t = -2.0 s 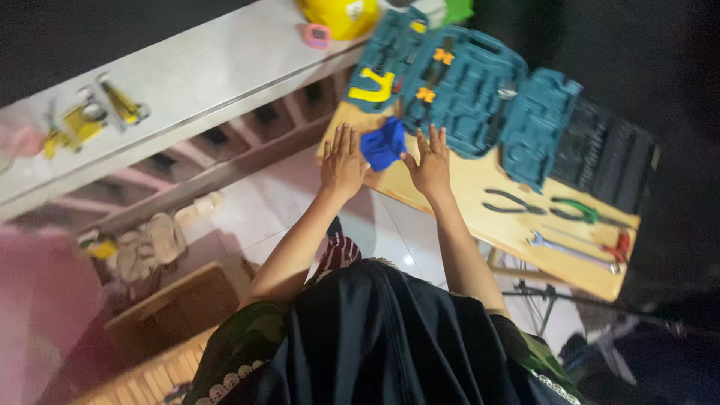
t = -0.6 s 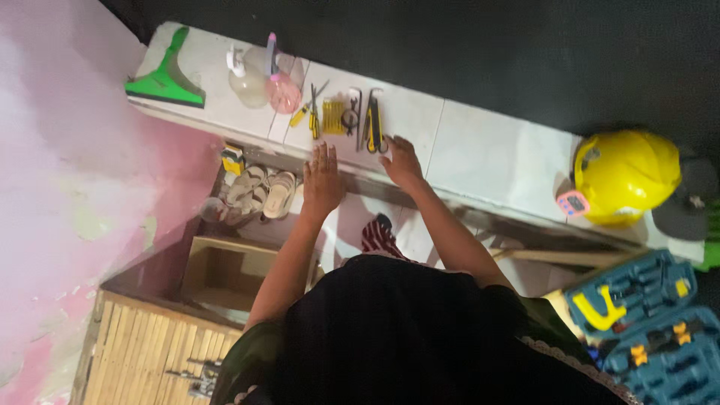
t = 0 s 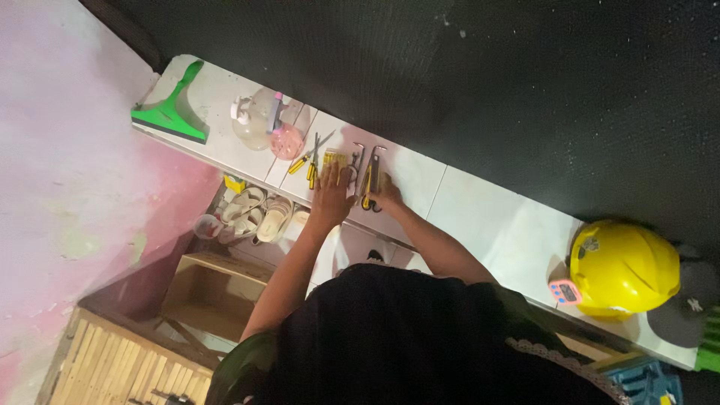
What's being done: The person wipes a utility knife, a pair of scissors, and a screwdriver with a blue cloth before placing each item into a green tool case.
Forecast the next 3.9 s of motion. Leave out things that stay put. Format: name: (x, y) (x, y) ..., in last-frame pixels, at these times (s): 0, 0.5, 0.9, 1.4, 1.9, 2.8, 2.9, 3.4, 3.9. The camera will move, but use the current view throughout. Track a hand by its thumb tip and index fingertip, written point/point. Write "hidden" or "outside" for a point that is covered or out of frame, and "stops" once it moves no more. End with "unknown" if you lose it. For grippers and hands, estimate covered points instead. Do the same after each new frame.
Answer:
yellow utility knife: (371, 182) (376, 185) (382, 179) (424, 279) outside outside outside outside outside
left hand: (354, 198)/(346, 166) (357, 203)/(351, 172) (359, 205)/(353, 184) (420, 278)/(427, 275) (495, 398)/(501, 397) outside outside outside outside
right hand: (363, 193)/(382, 166) (376, 197)/(380, 195) (379, 199)/(383, 192) (405, 286)/(420, 278) outside outside outside outside outside

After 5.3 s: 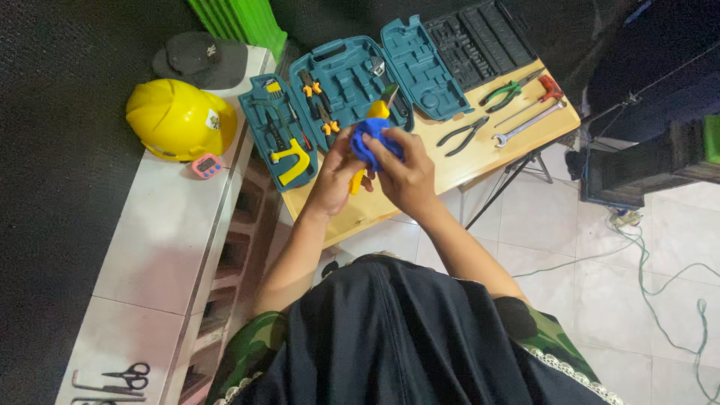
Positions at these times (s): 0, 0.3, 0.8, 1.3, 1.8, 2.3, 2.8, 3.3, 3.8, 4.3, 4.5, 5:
yellow utility knife: (371, 139) (375, 136) (374, 139) (339, 119) (340, 116) (340, 116) (377, 153) (372, 143) (371, 148) (371, 154) (374, 152) (365, 143)
blue cloth: (375, 143) (425, 103) (437, 96) (344, 168) (370, 164) (380, 156) (416, 114) (382, 152) (427, 99) (397, 125) (425, 106) (409, 112)
left hand: (366, 155)/(367, 126) (374, 168)/(368, 130) (373, 168)/(375, 141) (311, 129)/(342, 119) (358, 148)/(348, 105) (332, 132)/(342, 107) (361, 161)/(382, 136) (348, 162)/(372, 130) (347, 159)/(371, 129) (349, 164)/(378, 137) (348, 166)/(373, 131) (337, 154)/(369, 128)
right hand: (384, 158)/(370, 137) (421, 127)/(418, 94) (432, 119)/(432, 83) (355, 189)/(331, 168) (358, 174)/(372, 143) (377, 161)/(385, 142) (418, 124)/(411, 106) (385, 156)/(375, 144) (421, 114)/(424, 91) (405, 133)/(399, 117) (419, 117)/(420, 99) (414, 128)/(412, 103)

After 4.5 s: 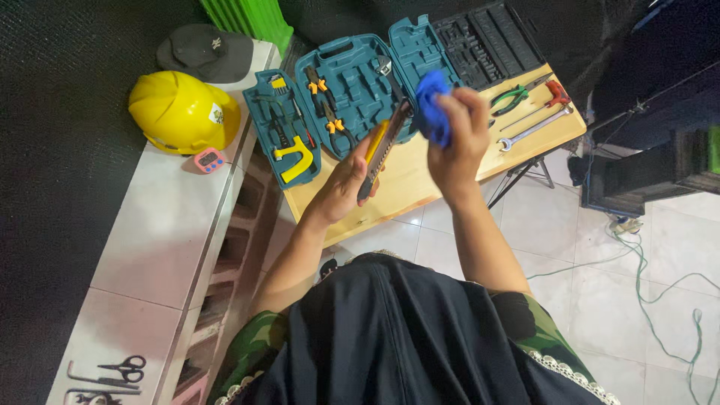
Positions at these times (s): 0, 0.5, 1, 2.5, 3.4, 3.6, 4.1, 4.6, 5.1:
yellow utility knife: (381, 150) (373, 141) (336, 117) (379, 144) (318, 119) (328, 114) (338, 118) (345, 124) (377, 155)
blue cloth: (435, 106) (420, 111) (351, 178) (428, 99) (343, 177) (351, 173) (386, 159) (359, 164) (409, 103)
left hand: (355, 163)/(381, 129) (345, 150)/(378, 126) (323, 127)/(343, 106) (386, 157)/(391, 138) (292, 109)/(317, 106) (308, 115)/(325, 96) (326, 127)/(346, 99) (330, 127)/(349, 103) (367, 159)/(386, 151)
right hand: (428, 117)/(431, 99) (423, 128)/(423, 102) (359, 194)/(345, 176) (419, 102)/(429, 82) (344, 196)/(330, 173) (348, 192)/(342, 166) (383, 168)/(388, 148) (360, 180)/(352, 152) (412, 109)/(406, 83)

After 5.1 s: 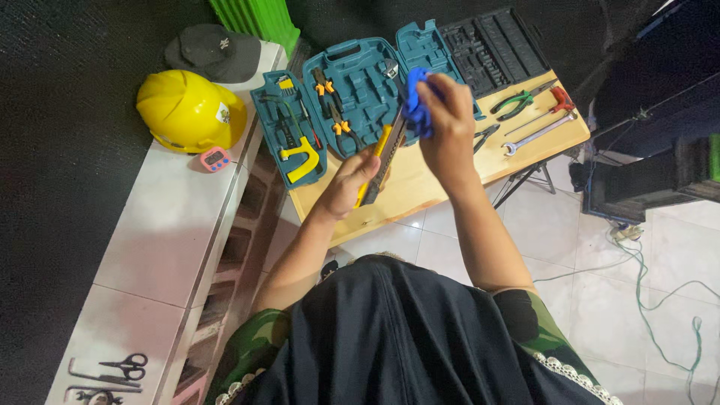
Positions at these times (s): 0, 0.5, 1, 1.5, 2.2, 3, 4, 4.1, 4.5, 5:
yellow utility knife: (385, 154) (370, 134) (404, 146) (445, 151) (451, 166) (439, 202) (316, 125) (308, 127) (335, 166) (314, 153)
blue cloth: (420, 102) (379, 161) (395, 175) (418, 192) (416, 216) (496, 182) (358, 187) (364, 188) (356, 152) (337, 150)
left hand: (375, 158)/(394, 150) (355, 139)/(378, 123) (394, 141)/(417, 133) (436, 146)/(459, 139) (442, 163)/(466, 162) (429, 199)/(449, 200) (322, 136)/(331, 119) (316, 135)/(323, 120) (322, 159)/(336, 178) (304, 159)/(316, 149)
right hand: (422, 109)/(418, 83) (386, 177)/(373, 148) (403, 191)/(401, 162) (425, 211)/(430, 182) (422, 232)/(429, 210) (492, 193)/(510, 175) (335, 181)/(345, 169) (339, 178)/(349, 171) (338, 158)/(339, 138) (312, 161)/(311, 136)

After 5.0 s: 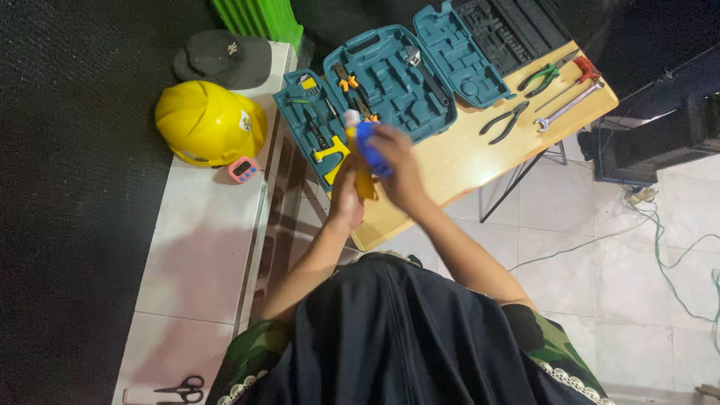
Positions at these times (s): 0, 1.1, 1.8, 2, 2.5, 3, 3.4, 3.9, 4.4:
yellow utility knife: (360, 156) (345, 142) (385, 162) (376, 159) (340, 148) (336, 150) (373, 147) (430, 116) (465, 84)
blue cloth: (374, 150) (381, 181) (403, 125) (411, 121) (372, 189) (376, 191) (372, 196) stops
left hand: (352, 163)/(360, 152) (345, 141)/(355, 126) (369, 158)/(387, 172) (362, 153)/(384, 168) (331, 140)/(347, 137) (329, 141)/(341, 135) (373, 142)/(380, 136) (427, 132)/(423, 122) (439, 126)/(425, 104)
right hand: (367, 165)/(369, 141) (383, 188)/(379, 167) (409, 123)/(410, 106) (407, 123)/(414, 106) (377, 198)/(367, 181) (382, 192)/(381, 171) (387, 173)/(387, 159) (436, 145)/(435, 131) (468, 107)/(465, 99)

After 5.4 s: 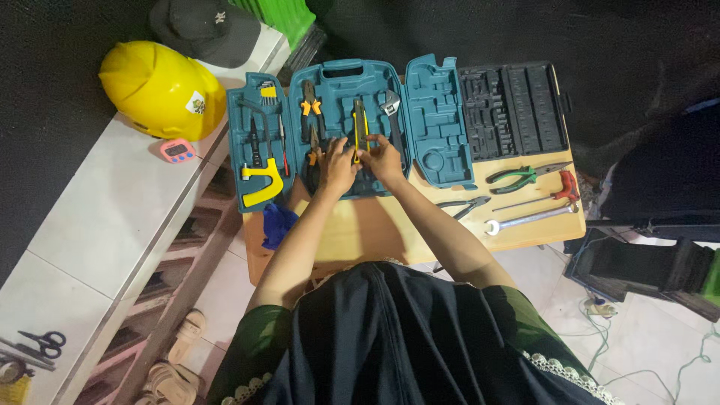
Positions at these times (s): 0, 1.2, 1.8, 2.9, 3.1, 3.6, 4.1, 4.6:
yellow utility knife: (360, 130) (359, 130) (357, 125) (342, 129) (342, 129) (342, 129) (342, 129) hidden
left hand: (358, 167)/(354, 148) (355, 161)/(352, 131) (357, 137)/(361, 125) (304, 203)/(280, 180) (253, 241)/(219, 225) (145, 387)/(91, 398) outside (65, 390)/outside
right hand: (359, 153)/(366, 141) (361, 163)/(364, 141) (364, 158)/(363, 147) (327, 189)/(328, 161) (273, 221)/(265, 190) (145, 348)/(116, 323) (101, 393)/(63, 380) (103, 321)/(77, 315)

